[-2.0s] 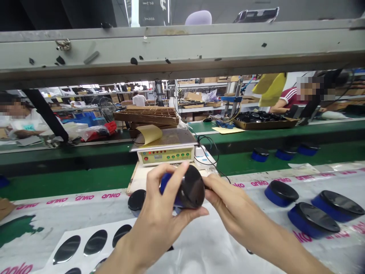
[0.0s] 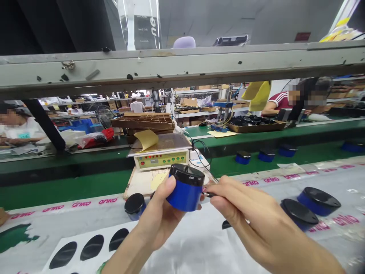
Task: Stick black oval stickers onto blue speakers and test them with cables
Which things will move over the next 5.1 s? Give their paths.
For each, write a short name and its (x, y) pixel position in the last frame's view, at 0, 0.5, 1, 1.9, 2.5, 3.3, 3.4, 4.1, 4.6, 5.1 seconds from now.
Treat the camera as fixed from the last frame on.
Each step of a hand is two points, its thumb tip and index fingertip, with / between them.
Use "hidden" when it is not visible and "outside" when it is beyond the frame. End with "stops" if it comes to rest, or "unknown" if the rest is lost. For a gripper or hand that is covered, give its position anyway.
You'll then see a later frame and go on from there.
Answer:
blue speaker with black top: (185, 187) (178, 183) (182, 190) (180, 188) (195, 195) (210, 185) (221, 191) (210, 193) (204, 195) (204, 195)
blue speaker with black top: (298, 215) (298, 215) (298, 215) (298, 215) (298, 215) (298, 215) (295, 215) (206, 194) (185, 187) (185, 183)
black test cable: (212, 195) hidden hidden (206, 191) (223, 187) (270, 238) (269, 239) (260, 212) (210, 184) (223, 194)
left hand: (177, 175)/(188, 173) (170, 167)/(187, 175) (174, 170)/(189, 173) (191, 201)/(175, 168) (199, 208)/(210, 212) (213, 193)/(211, 169) (226, 204)/(224, 177) (199, 181)/(214, 179) (174, 169)/(191, 169) (201, 198)/(182, 161)

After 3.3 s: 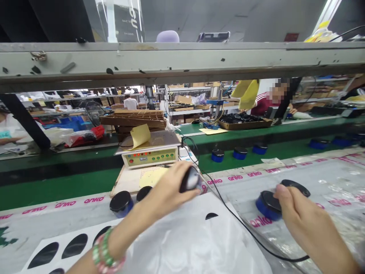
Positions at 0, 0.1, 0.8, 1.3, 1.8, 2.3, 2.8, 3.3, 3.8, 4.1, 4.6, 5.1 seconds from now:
blue speaker with black top: (121, 204) (121, 204) (121, 204) (121, 204) (121, 204) (121, 204) (121, 204) (121, 204) (118, 204) (144, 215) (148, 218) (156, 213)
blue speaker with black top: (191, 180) (202, 186) (193, 188) (187, 189) stops
blue speaker with black top: (269, 205) (268, 205) (180, 189) (163, 183) (164, 179) (168, 181) (163, 183) (188, 211) (185, 208) stops
black test cable: (245, 227) (245, 228) (223, 203) (185, 179) (198, 188) (184, 216) (197, 223) (222, 202) (205, 203) (192, 204) (193, 205) (167, 259)
left hand: (194, 188)/(193, 165) (207, 198)/(206, 173) (174, 177)/(190, 174) (152, 165)/(170, 165) (177, 193)/(161, 157) (165, 192)/(177, 194) (159, 190)/(168, 168) (189, 227)/(193, 200) (124, 211)/(123, 190) (145, 237)/(137, 196) (149, 240)/(138, 198) (160, 237)/(138, 196)
right hand: (273, 191)/(276, 203) (274, 189)/(285, 208) (215, 174)/(220, 192) (188, 180)/(181, 182) (182, 179)/(172, 179) (181, 183)/(171, 182) (176, 189)/(172, 191) (224, 145)/(227, 145) unknown

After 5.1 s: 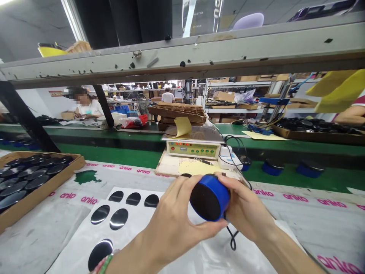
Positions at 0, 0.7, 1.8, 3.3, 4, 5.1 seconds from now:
blue speaker with black top: (209, 198) (200, 197) (189, 213) (151, 188) (151, 189) (148, 196)
black test cable: (233, 239) (250, 202) (213, 237) (190, 213) (192, 217) (181, 218)
left hand: (220, 218)/(204, 176) (200, 221)/(193, 182) (188, 233)/(185, 189) (154, 193)/(149, 185) (154, 194)/(151, 185) (156, 204)/(149, 180)
right hand: (218, 174)/(217, 186) (200, 194)/(216, 202) (202, 196)/(203, 206) (182, 161)/(183, 160) (182, 160)/(182, 159) (148, 185)/(148, 178)

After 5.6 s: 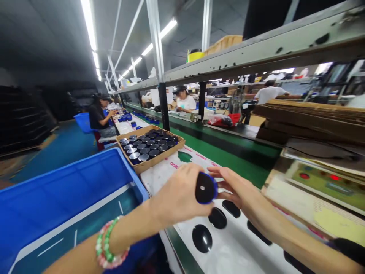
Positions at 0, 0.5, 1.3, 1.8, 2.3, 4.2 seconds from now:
blue speaker with black top: (206, 188) (138, 127) (141, 125) (141, 125) hidden hidden
left hand: (210, 201)/(207, 173) (140, 123)/(139, 124) (163, 148)/(162, 145) (170, 161)/(167, 163) (245, 201)/(245, 195) unknown
right hand: (220, 171)/(206, 172) (170, 181)/(168, 179) (169, 180)/(169, 176) (234, 241)/(229, 246) outside outside

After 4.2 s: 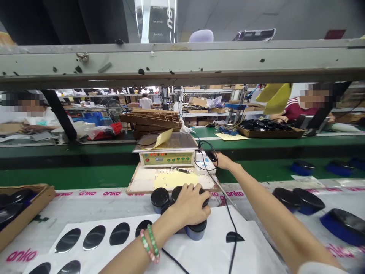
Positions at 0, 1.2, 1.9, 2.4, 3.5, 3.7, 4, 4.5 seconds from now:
blue speaker with black top: (160, 200) (160, 200) (160, 200) (160, 200) (164, 222) (152, 234) (117, 232) (99, 226)
blue speaker with black top: (169, 208) (166, 221) (175, 261) (155, 240) (91, 204) stops
blue speaker with black top: (196, 227) (202, 227) (206, 227) (210, 227) stops
blue speaker with black top: (212, 157) (302, 260) stops
left hand: (209, 208)/(208, 198) (168, 236)/(168, 204) (176, 270)/(173, 242) (150, 251)/(145, 228) (171, 249)/(162, 201) (159, 254)/(153, 214) (116, 239)/(114, 207) unknown
right hand: (209, 160)/(210, 155) (197, 235)/(192, 211) (177, 245)/(173, 230) (144, 242)/(141, 232) (166, 231)/(158, 218) (153, 230)/(146, 224) (139, 234)/(138, 203) (176, 207)/(173, 190)

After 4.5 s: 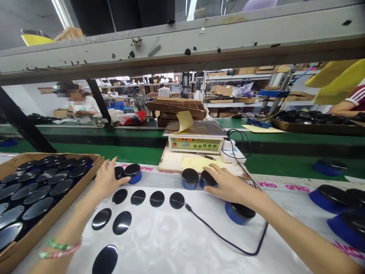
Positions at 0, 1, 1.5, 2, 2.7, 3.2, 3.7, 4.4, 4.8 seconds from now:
blue speaker with black top: (148, 187) (121, 176) stops
blue speaker with black top: (349, 230) (349, 230) outside (274, 226) (253, 236) (254, 242) (235, 235) (216, 193) (216, 193)
blue speaker with black top: (331, 199) (331, 199) (331, 199) (331, 199) (331, 199) (331, 199) (331, 199) (275, 200) (229, 217)
black test cable: (234, 246) (312, 242) (350, 245) outside (340, 234) (342, 250) (344, 262) outside outside
right hand: (208, 187)/(204, 172) (233, 231)/(221, 231) unknown

